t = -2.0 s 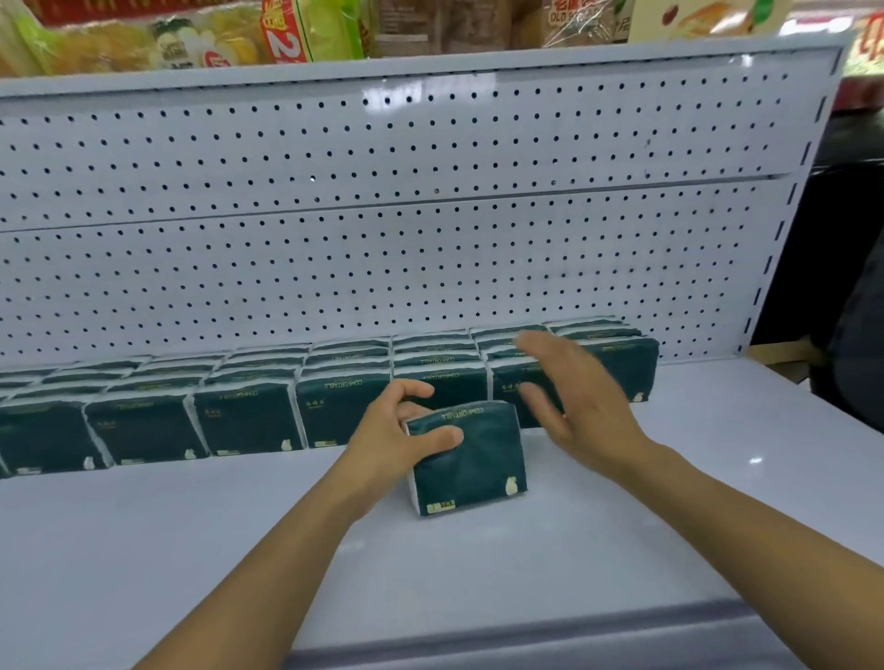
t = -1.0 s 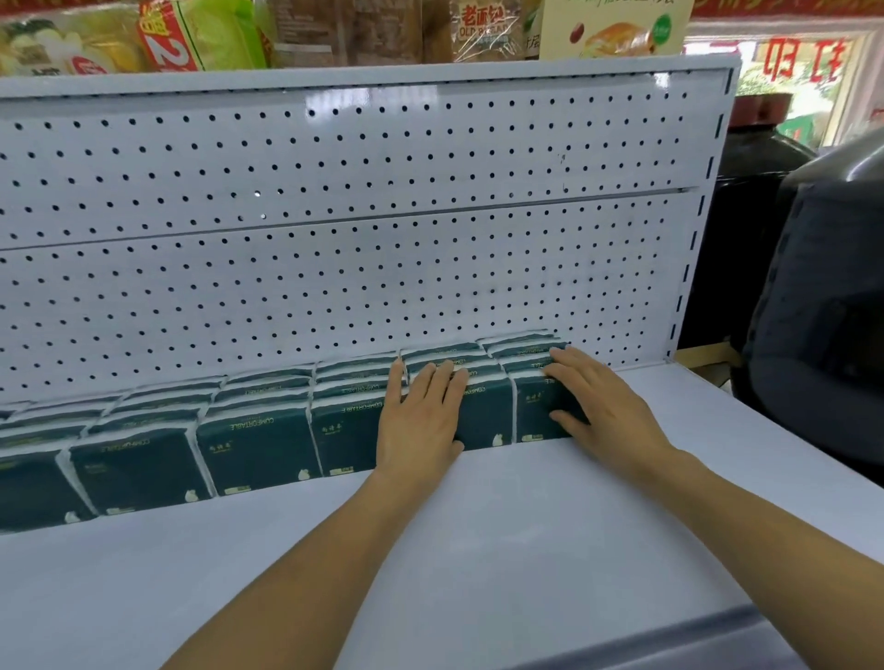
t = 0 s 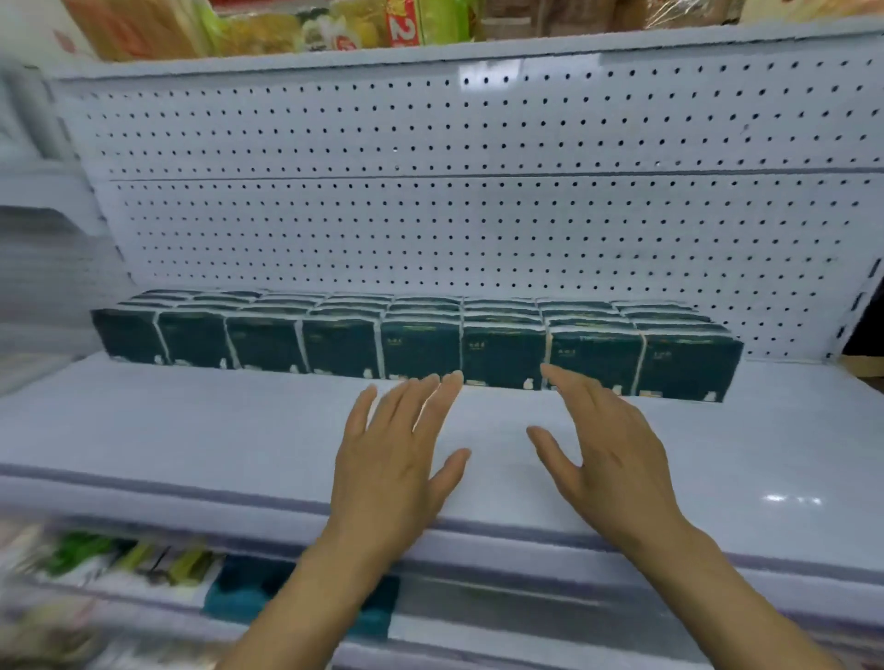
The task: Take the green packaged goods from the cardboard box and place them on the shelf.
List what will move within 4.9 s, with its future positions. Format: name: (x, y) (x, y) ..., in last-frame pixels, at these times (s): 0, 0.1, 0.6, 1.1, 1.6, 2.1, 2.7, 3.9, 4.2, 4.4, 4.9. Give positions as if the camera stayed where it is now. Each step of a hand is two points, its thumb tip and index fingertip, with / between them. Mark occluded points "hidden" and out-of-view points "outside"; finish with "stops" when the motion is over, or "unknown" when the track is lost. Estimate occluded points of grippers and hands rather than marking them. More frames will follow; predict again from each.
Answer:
green tissue pack: hidden hidden hidden outside outside outside outside (50, 398) (75, 372) (100, 353) (79, 342)
green tissue pack: hidden hidden hidden hidden hidden hidden outside outside outside outside (5, 369)
left hand: (464, 446)/(450, 376) (387, 481)/(364, 409) outside outside outside outside outside outside outside outside outside
right hand: (532, 430)/(547, 372) (457, 456)/(466, 397) outside outside outside outside outside (70, 384)/(71, 356) (87, 377)/(90, 339) (123, 371)/(120, 334) (84, 340)/(102, 315)

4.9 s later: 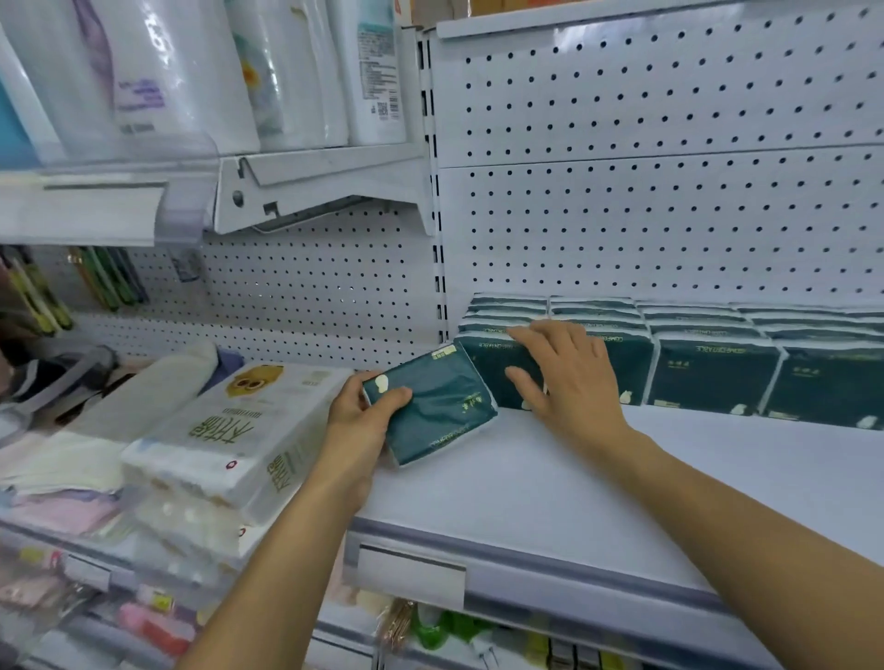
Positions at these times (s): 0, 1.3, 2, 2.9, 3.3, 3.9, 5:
green tissue pack: (432, 402) (590, 376) (618, 375) stops
left hand: (407, 387)/(396, 378) (508, 379)/(459, 330) (500, 393)/(454, 321) outside outside outside outside
right hand: (510, 367)/(518, 334) (594, 396)/(587, 346) (579, 386)/(584, 330) outside outside outside outside

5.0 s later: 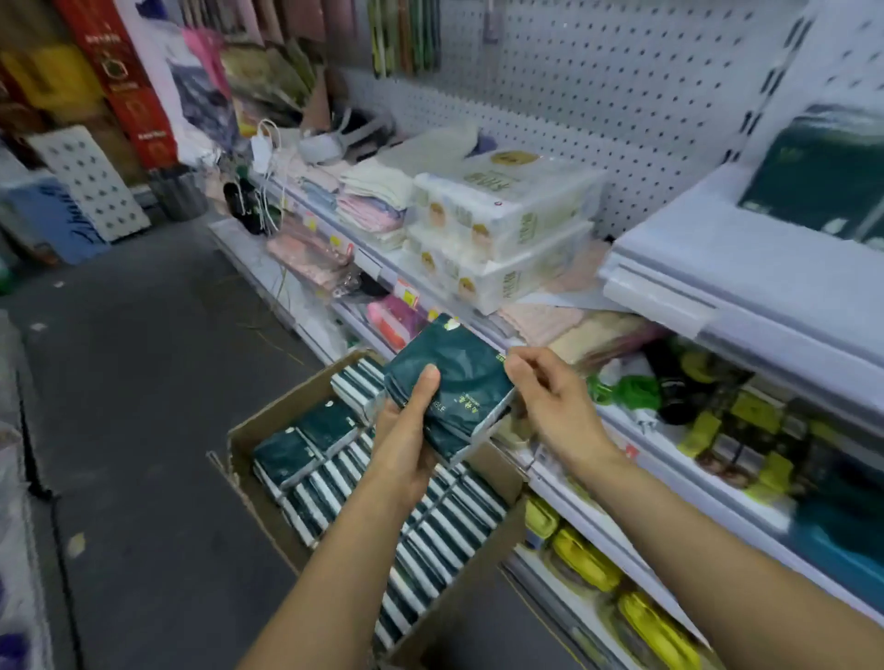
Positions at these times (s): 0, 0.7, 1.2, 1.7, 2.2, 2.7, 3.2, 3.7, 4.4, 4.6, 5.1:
green tissue pack: (453, 373) outside outside outside outside stops
green tissue pack: (445, 431) (757, 328) outside outside outside outside outside outside stops
left hand: (442, 371)/(443, 374) outside/(872, 286) outside outside outside outside outside outside (793, 507)/(771, 397) (568, 501)/(538, 417) (334, 448)/(308, 409)
right hand: (508, 358)/(501, 357) outside outside outside outside outside outside outside outside (650, 515)/(645, 444) (405, 416)/(402, 392)

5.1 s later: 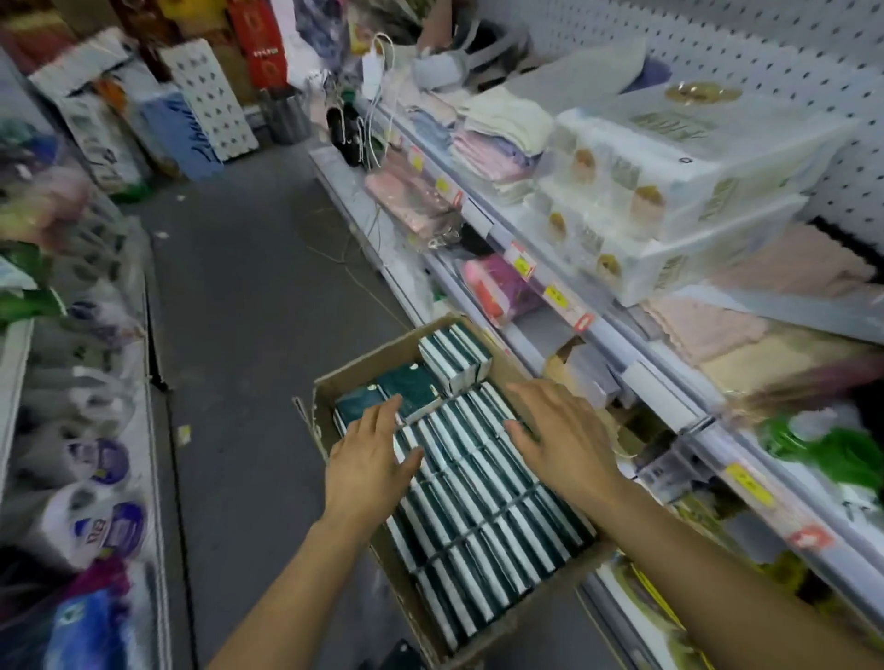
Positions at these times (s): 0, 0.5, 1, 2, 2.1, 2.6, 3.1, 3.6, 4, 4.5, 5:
green tissue pack: (407, 388) (407, 388) (406, 388) (782, 599) outside hidden hidden hidden hidden hidden hidden
green tissue pack: (359, 406) (365, 406) (364, 410) (623, 531) (743, 603) hidden hidden hidden hidden hidden hidden
left hand: (423, 441)/(399, 390) (375, 412)/(338, 401) (383, 415)/(338, 414) (720, 618)/(664, 538) outside/(812, 624) unknown
right hand: (511, 423)/(509, 391) (429, 391)/(438, 381) (404, 408)/(430, 396) (785, 631)/(754, 598) outside unknown

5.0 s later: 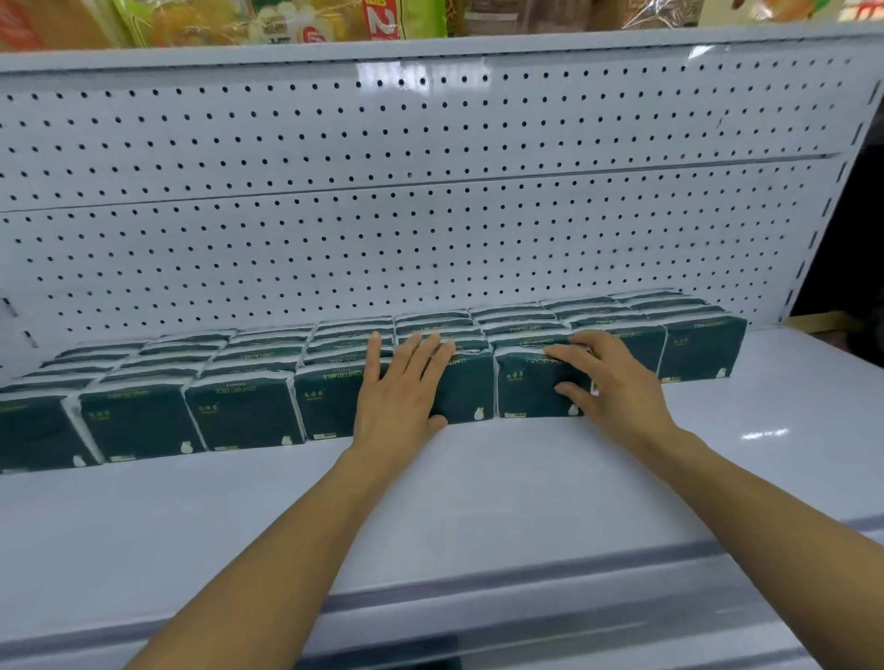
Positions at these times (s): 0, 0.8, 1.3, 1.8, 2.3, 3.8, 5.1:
green tissue pack: hidden hidden hidden hidden hidden outside (684, 482)
green tissue pack: hidden hidden hidden hidden hidden outside (525, 424)
left hand: (449, 403)/(446, 330) (447, 431)/(425, 356) outside outside outside outside (634, 476)/(613, 455)
right hand: (564, 386)/(550, 350) (522, 398)/(523, 348) outside/(207, 622) outside outside outside (699, 464)/(673, 454)

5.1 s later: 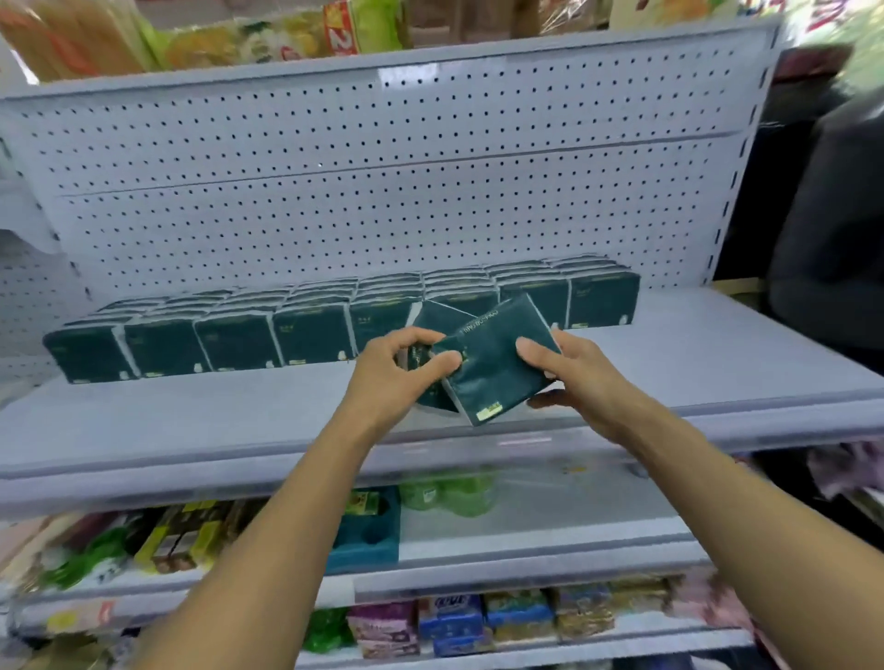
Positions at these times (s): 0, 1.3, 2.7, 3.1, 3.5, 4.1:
green tissue pack: (497, 358) (543, 307) (543, 307) (543, 307) (543, 307) hidden
green tissue pack: (437, 345) (516, 360) (593, 317) (597, 313) (597, 313) hidden
left hand: (460, 351)/(452, 341) (535, 330)/(533, 305) (532, 320)/(531, 267) (527, 337)/(510, 287) (332, 490)/(287, 441) outside
right hand: (512, 348)/(507, 349) (546, 322)/(542, 269) (627, 299)/(621, 278) (589, 316)/(592, 275) (397, 444)/(380, 399) outside

